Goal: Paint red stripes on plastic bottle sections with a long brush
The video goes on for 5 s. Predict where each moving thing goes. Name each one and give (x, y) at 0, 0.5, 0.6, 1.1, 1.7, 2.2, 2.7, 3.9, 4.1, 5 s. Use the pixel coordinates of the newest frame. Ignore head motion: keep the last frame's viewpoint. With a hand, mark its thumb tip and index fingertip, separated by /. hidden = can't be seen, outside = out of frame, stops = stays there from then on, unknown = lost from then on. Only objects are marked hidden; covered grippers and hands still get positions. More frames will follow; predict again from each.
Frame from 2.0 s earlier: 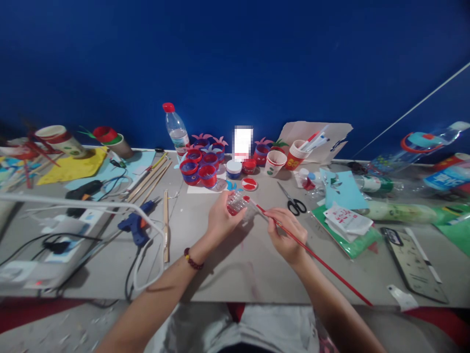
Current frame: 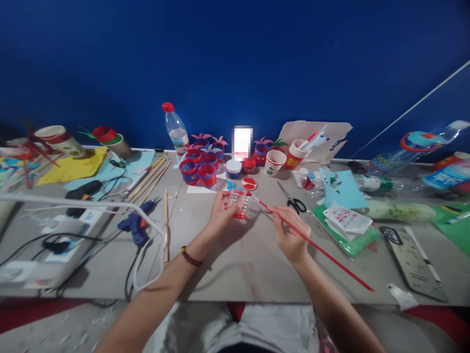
long red paintbrush: (309, 241) (310, 237) (309, 238) (309, 241) (312, 246) (314, 244) (355, 201) (269, 149) (269, 149) (273, 147)
left hand: (244, 201)/(232, 196) (247, 205)/(232, 195) (247, 205)/(232, 195) (245, 204)/(232, 195) (245, 203)/(231, 195) (246, 203)/(232, 196) (240, 198)/(231, 192) (236, 196)/(245, 197) stops
right hand: (277, 214)/(267, 212) (277, 215)/(269, 213) (276, 215)/(268, 214) (275, 216)/(266, 213) (277, 218)/(268, 216) (280, 215)/(269, 213) (292, 180)/(292, 178) (258, 152)/(258, 157) (257, 153)/(257, 157) (262, 151)/(260, 155)

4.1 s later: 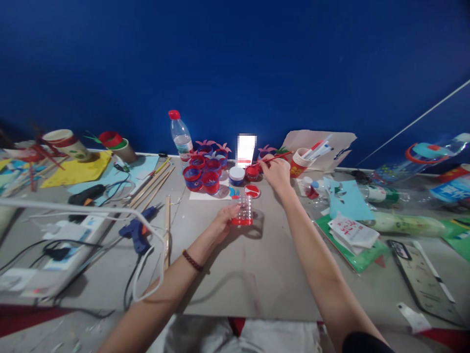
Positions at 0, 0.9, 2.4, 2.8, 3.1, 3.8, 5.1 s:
long red paintbrush: (273, 157) (278, 155) (274, 156) (287, 149) (306, 149) (313, 209) (313, 216)
left hand: (241, 206)/(249, 207) (241, 205)/(249, 208) (242, 206)/(251, 208) (243, 207)/(248, 207) (243, 207)/(245, 204) (249, 210)/(248, 207) (253, 212)/(249, 208)
right hand: (261, 161)/(261, 164) (266, 159)/(264, 162) (261, 162)/(260, 165) (268, 155)/(268, 159) (285, 145)/(285, 155) (296, 204)/(292, 204) (295, 209)/(290, 209)

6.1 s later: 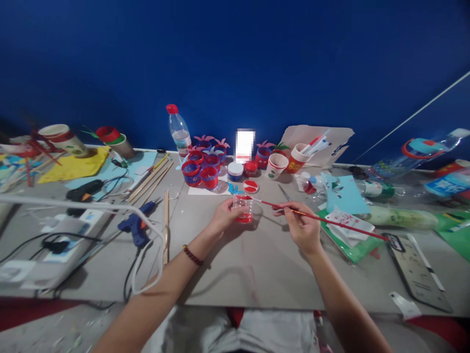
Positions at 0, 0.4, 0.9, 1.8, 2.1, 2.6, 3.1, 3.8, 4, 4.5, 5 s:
long red paintbrush: (314, 218) (318, 216) (314, 213) (316, 209) (307, 206) (284, 208) (301, 207) (313, 213) (317, 212) (314, 218) (319, 219)
left hand: (251, 207)/(247, 201) (249, 205)/(247, 202) (249, 205)/(248, 203) (240, 198)/(237, 194) (242, 200)/(236, 200) (251, 208)/(242, 204) (250, 207)/(238, 199) (251, 207)/(243, 200) stops
right hand: (284, 208)/(279, 207) (290, 206)/(285, 206) (288, 205)/(284, 205) (298, 203)/(294, 203) (299, 202)/(294, 203) (285, 207)/(280, 209) (294, 203)/(290, 204) (290, 206)/(283, 207) (293, 205)/(285, 206) (287, 210)/(279, 209) (293, 209)/(286, 209)

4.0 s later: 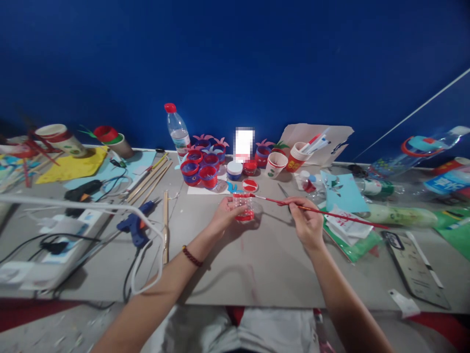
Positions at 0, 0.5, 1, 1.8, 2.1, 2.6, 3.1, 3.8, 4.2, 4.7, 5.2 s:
long red paintbrush: (316, 211) (313, 217) (318, 217) (329, 220) (315, 227) (327, 233) (332, 221) (317, 212) (320, 211) (307, 210) (312, 210)
left hand: (250, 206)/(242, 198) (251, 208)/(242, 200) (251, 207)/(242, 200) (253, 208)/(239, 202) (257, 213)/(241, 204) (256, 212)/(241, 204) (250, 206)/(243, 201) (247, 207)/(246, 199) stops
right hand: (292, 203)/(284, 204) (286, 209)/(278, 208) (292, 207)/(285, 208) (297, 208)/(290, 208) (283, 215)/(277, 214) (289, 216)/(281, 216) (297, 207)/(290, 209) (291, 205)/(285, 206) (298, 202)/(293, 202) (289, 201)/(282, 207) (291, 200)/(285, 205)

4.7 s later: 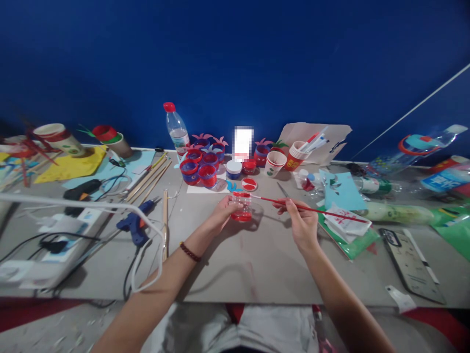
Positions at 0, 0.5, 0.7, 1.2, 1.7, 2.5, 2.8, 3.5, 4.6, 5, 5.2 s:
long red paintbrush: (305, 208) (310, 208) (317, 208) (314, 215) (322, 215) (320, 217) (318, 215) (306, 210) (307, 205) (308, 210) (312, 212)
left hand: (246, 205)/(245, 198) (243, 204)/(243, 198) (243, 203)/(242, 198) (248, 206)/(243, 199) (244, 205)/(245, 197) (247, 206)/(246, 198) (246, 205)/(246, 197) (237, 201)/(243, 198) stops
right hand: (287, 199)/(281, 205) (290, 198)/(284, 204) (297, 198)/(289, 201) (286, 204)/(277, 207) (294, 202)/(283, 205) (291, 205)/(281, 205) (292, 205)/(282, 205) (290, 203)/(284, 201) (289, 198)/(284, 200) (288, 202)/(283, 204) (288, 203)/(283, 203)

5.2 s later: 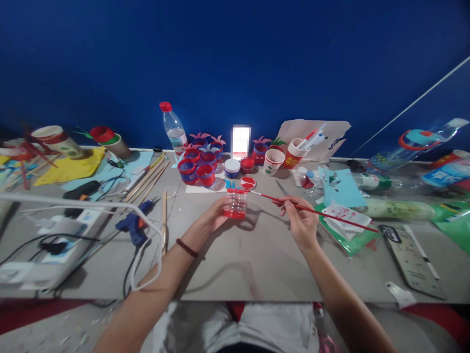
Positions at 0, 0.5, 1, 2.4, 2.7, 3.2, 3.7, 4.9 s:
clear plastic bottle section with red stripes: (236, 204) (236, 204) (235, 203) (238, 203) (240, 205) (239, 206) (240, 205) (253, 208)
long red paintbrush: (309, 210) (311, 212) (311, 208) (314, 213) (309, 214) (311, 207) (305, 218) (279, 214)
left hand: (234, 201)/(241, 199) (235, 201)/(242, 200) (233, 200)/(241, 198) (239, 200)/(239, 197) (243, 202)/(243, 196) (241, 203)/(243, 195) (239, 201)/(244, 194) (253, 214)/(253, 199)
right hand: (286, 201)/(281, 201) (288, 202)/(281, 202) (286, 199)/(282, 200) (290, 202)/(284, 202) (282, 205)/(276, 205) (286, 200)/(281, 201) (284, 200)/(277, 198) (259, 214)/(270, 202)

